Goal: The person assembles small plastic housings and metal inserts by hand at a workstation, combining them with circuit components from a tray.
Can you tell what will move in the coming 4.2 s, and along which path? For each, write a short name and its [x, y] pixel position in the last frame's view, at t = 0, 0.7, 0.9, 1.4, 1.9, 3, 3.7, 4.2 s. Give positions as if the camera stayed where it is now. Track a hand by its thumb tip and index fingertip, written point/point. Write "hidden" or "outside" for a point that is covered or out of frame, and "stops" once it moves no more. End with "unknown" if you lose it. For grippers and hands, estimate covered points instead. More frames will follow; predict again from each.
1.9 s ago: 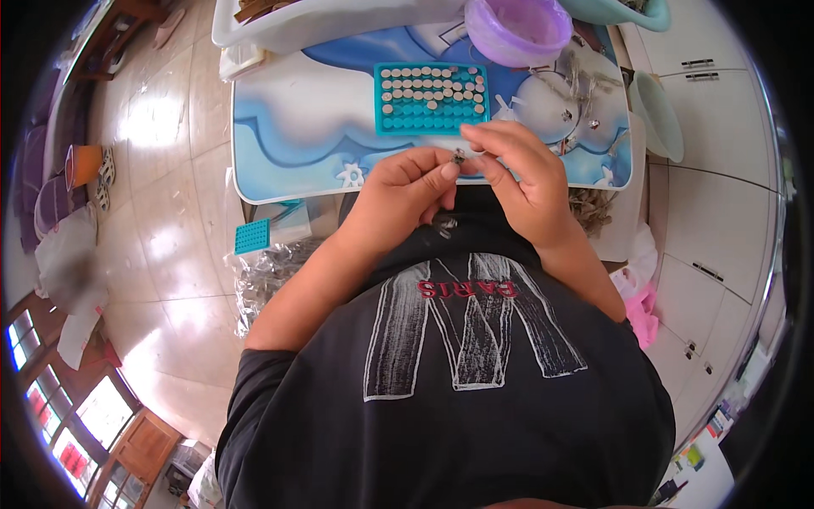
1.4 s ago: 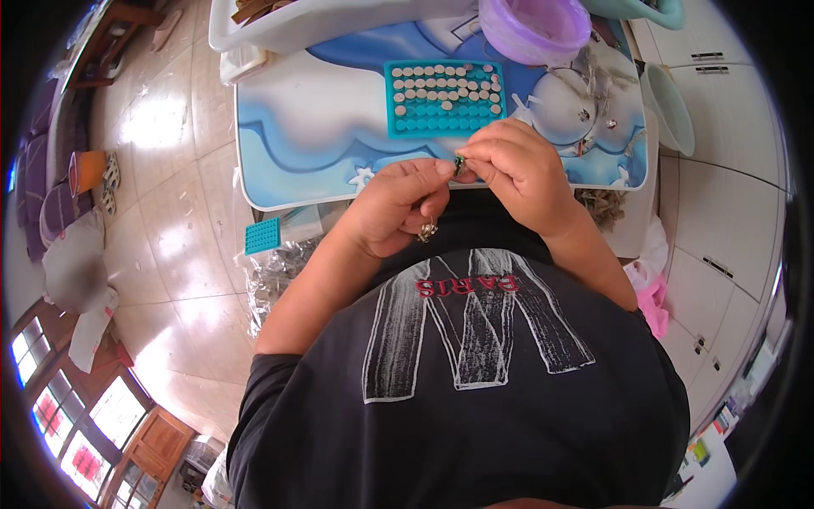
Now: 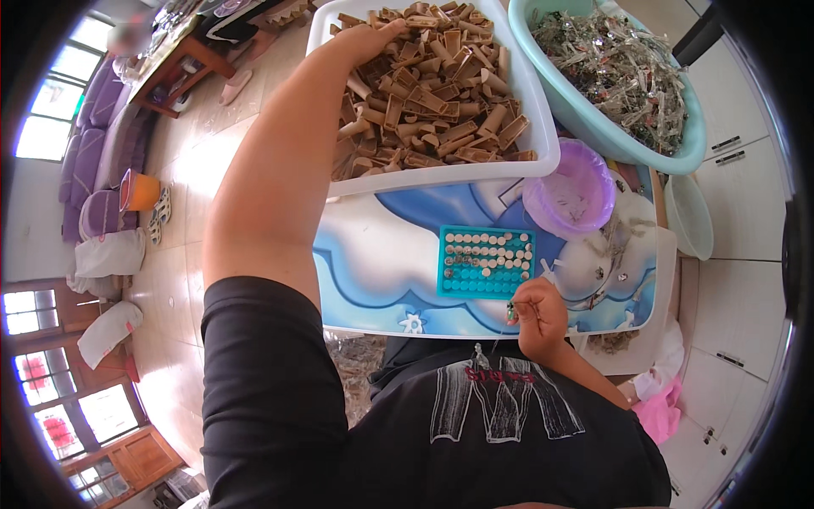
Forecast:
handful of brown plastic housing halves: hidden hidden hidden hidden [417, 110] [331, 90] [398, 232] [380, 221]
left hand: [400, 27]/[372, 36] [439, 87]/[444, 79] [411, 62]/[421, 55] [458, 73]/[408, 79] [454, 105]/[428, 60] [263, 57]/[308, 54] [364, 197]/[417, 194] [345, 186]/[381, 185]

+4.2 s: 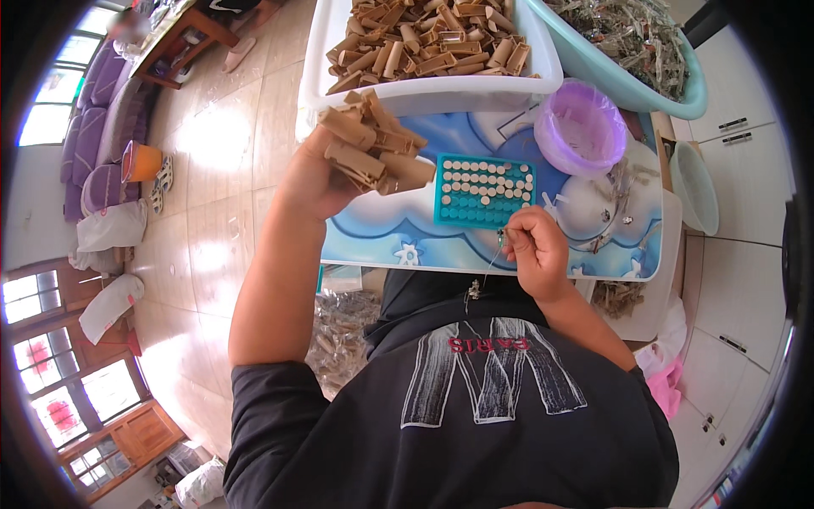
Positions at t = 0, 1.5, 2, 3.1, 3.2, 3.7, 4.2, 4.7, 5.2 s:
small circuit board with bundled light wire: [501, 239] [510, 236] [502, 243] [484, 264] [481, 263] [478, 256] [470, 246] [468, 236] [467, 237]
handful of brown plastic housing halves: [375, 146] [383, 169] stops
left hand: [340, 108]/[377, 111] [317, 159]/[333, 141] [290, 190]/[292, 166] [459, 238]/[473, 222] [454, 234]/[481, 228] [466, 245]/[489, 235] [462, 233]/[475, 226] [457, 223]/[462, 209] [455, 223]/[463, 212]
right hand: [511, 228]/[511, 231] [518, 225]/[512, 226] [510, 230]/[506, 232] [494, 250]/[498, 248] [493, 250]/[497, 248] [488, 249]/[494, 246] [488, 256]/[502, 247] [473, 277]/[488, 259] [483, 276]/[480, 260]

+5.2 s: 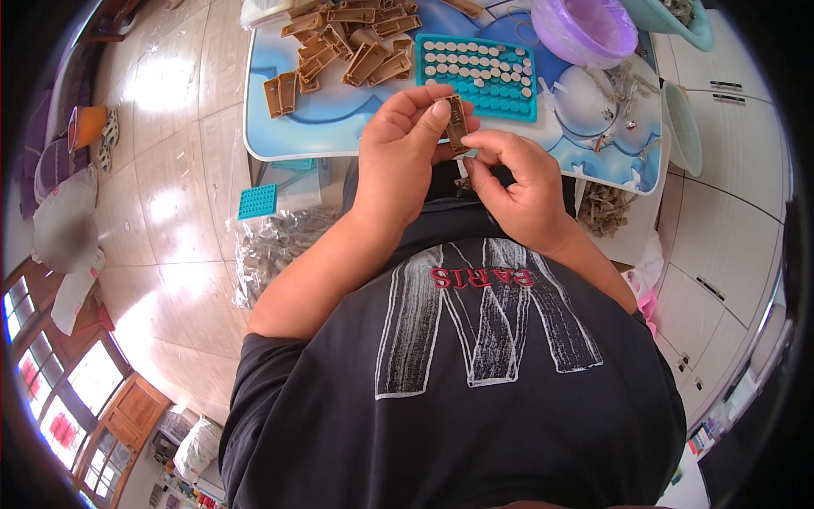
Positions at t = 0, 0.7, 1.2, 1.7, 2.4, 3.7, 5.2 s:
small circuit board with bundled light wire: [455, 116] [451, 130] [451, 122] [453, 123] [452, 121] [452, 120] [442, 177]
brown plastic housing half: [455, 125] [448, 139] [448, 133] [450, 133] [449, 130] [451, 130] [449, 136]
stack of silver button batteries: hidden hidden hidden [482, 79] [482, 79] [475, 86] [452, 119]
left hand: [441, 98]/[448, 89] [441, 121]/[448, 106] [438, 115]/[446, 100] [439, 116]/[448, 108] stops
right hand: [474, 164]/[473, 142] [460, 179]/[453, 156] [467, 153]/[458, 132] [487, 91]/[485, 71] [488, 91]/[487, 77] [482, 89]/[487, 82] [460, 120]/[468, 111]

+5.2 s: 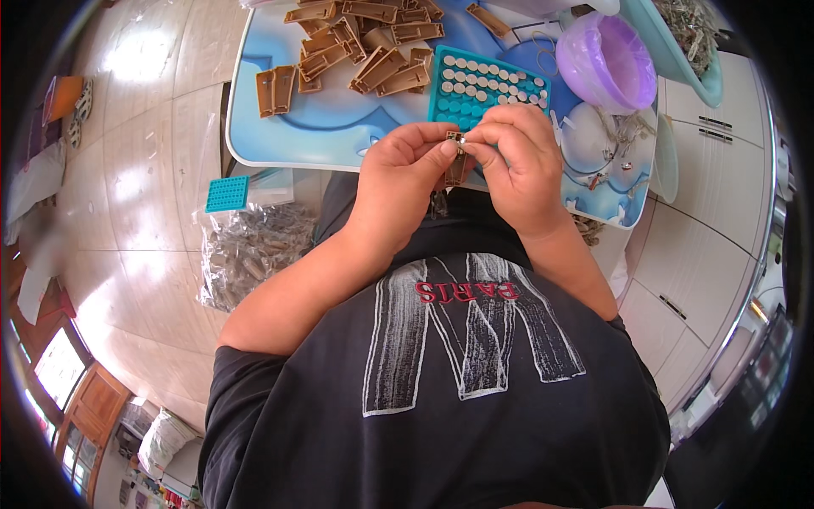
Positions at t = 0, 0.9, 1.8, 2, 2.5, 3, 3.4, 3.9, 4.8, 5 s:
small circuit board with bundled light wire: [440, 201] [439, 196] [433, 209] [440, 212] [445, 213] [446, 214] [448, 222] [449, 223] hidden hidden
brown plastic housing half: [454, 160] [442, 155] [432, 163] [447, 167] [453, 165] [461, 165] [465, 171] [467, 171] [495, 172] [503, 174]
brown plastic housing cover: hidden hidden [514, 103] [551, 174] [566, 165] [568, 167] [480, 176] [476, 171] [501, 174] [509, 178]
left hand: [450, 140]/[458, 132] [442, 132]/[451, 130] [429, 135]/[442, 130] [448, 137]/[460, 132] [454, 139]/[467, 130] [450, 130]/[469, 127] [451, 132]/[477, 134] [455, 133]/[481, 136] [493, 192]/[491, 159] [495, 192]/[492, 170]
right hand: [468, 145]/[480, 139] [510, 123]/[512, 103] [540, 114]/[537, 105] [569, 164]/[562, 158] [569, 178]/[571, 146] [558, 189]/[579, 152] [472, 205]/[495, 156] [469, 201]/[491, 158] [517, 184]/[517, 156] [530, 183]/[522, 157]

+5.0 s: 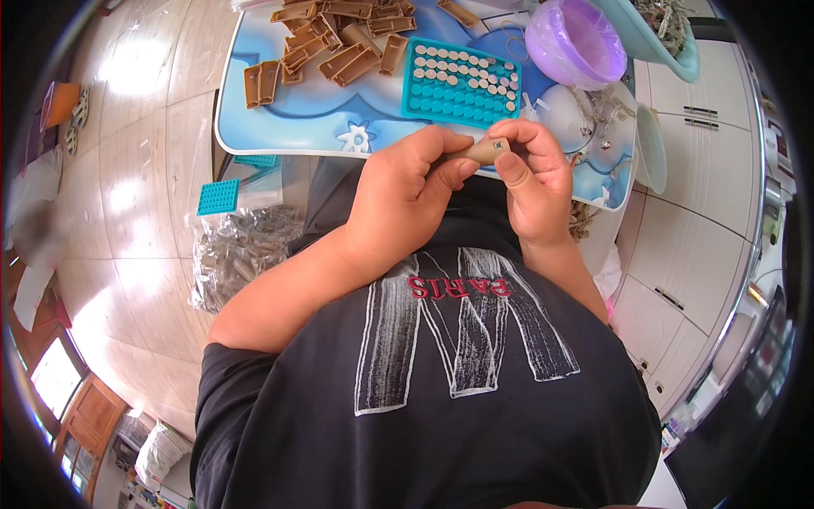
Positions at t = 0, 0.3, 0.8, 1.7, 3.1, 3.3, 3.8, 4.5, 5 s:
small circuit board with bundled light wire: hidden hidden [431, 207] [425, 204] [433, 206] [435, 206] [433, 206] [472, 212] hidden
brown plastic housing half: [476, 149] [477, 157] [459, 156] [449, 152] [448, 150] [450, 150] [449, 149] [526, 187] [607, 231]
brown plastic housing cover: [482, 153] [480, 159] [463, 159] [453, 154] [452, 151] [454, 151] [453, 150] [527, 188] [607, 231]
small clear plastic tab: hidden hidden [542, 106] [533, 114] [468, 139] [466, 141] [466, 140] hidden hidden
left hand: [470, 167]/[465, 148] [469, 159]/[464, 157] [458, 138]/[475, 133] [450, 123]/[468, 130] [446, 123]/[463, 144] [448, 125]/[470, 141] [444, 124]/[464, 140] [461, 129]/[459, 141] [298, 60]/[288, 45]
right hand: [502, 153]/[494, 132] [491, 158]/[483, 144] [514, 153]/[540, 115] [542, 133]/[540, 123] [482, 149]/[488, 138] [476, 150]/[482, 139] [476, 147]/[481, 137] [547, 186]/[535, 164] [614, 227]/[616, 225]

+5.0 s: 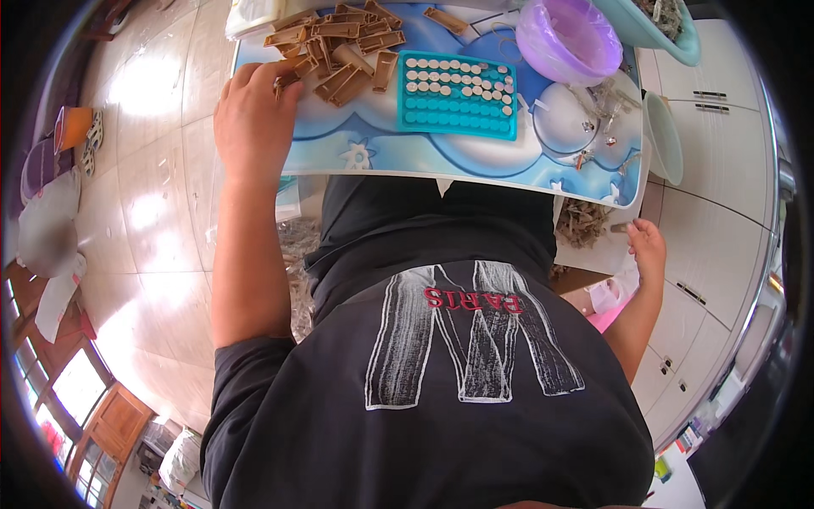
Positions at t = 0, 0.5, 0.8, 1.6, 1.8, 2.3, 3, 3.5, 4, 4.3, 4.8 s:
brown plastic housing half: [293, 74] [501, 210] [470, 169] [482, 179] [488, 181] [463, 155] [465, 177] [468, 178] [469, 180] [464, 180] [458, 173]
small circuit board with bundled light wire: hidden hidden hidden [556, 224] [505, 206] [473, 166] [468, 168] [469, 167] [470, 166] [467, 166] [461, 161]
left hand: [296, 84]/[285, 71] [483, 208]/[485, 191] [449, 136]/[472, 139] [478, 152]/[497, 147] [483, 153]/[505, 152] [465, 150]/[470, 142] [456, 156]/[483, 153] [453, 156]/[480, 149] [453, 155]/[479, 149] [453, 155]/[475, 151] [449, 149]/[471, 146]
right hand: [629, 223]/[632, 222] [487, 217]/[494, 183] [490, 196]/[495, 170] [579, 194]/[583, 177] [514, 183]/[516, 164] [486, 167]/[493, 156] [481, 165]/[485, 157] [482, 165]/[487, 157] [482, 162]/[484, 160] [479, 162]/[482, 159] [472, 163]/[478, 155]

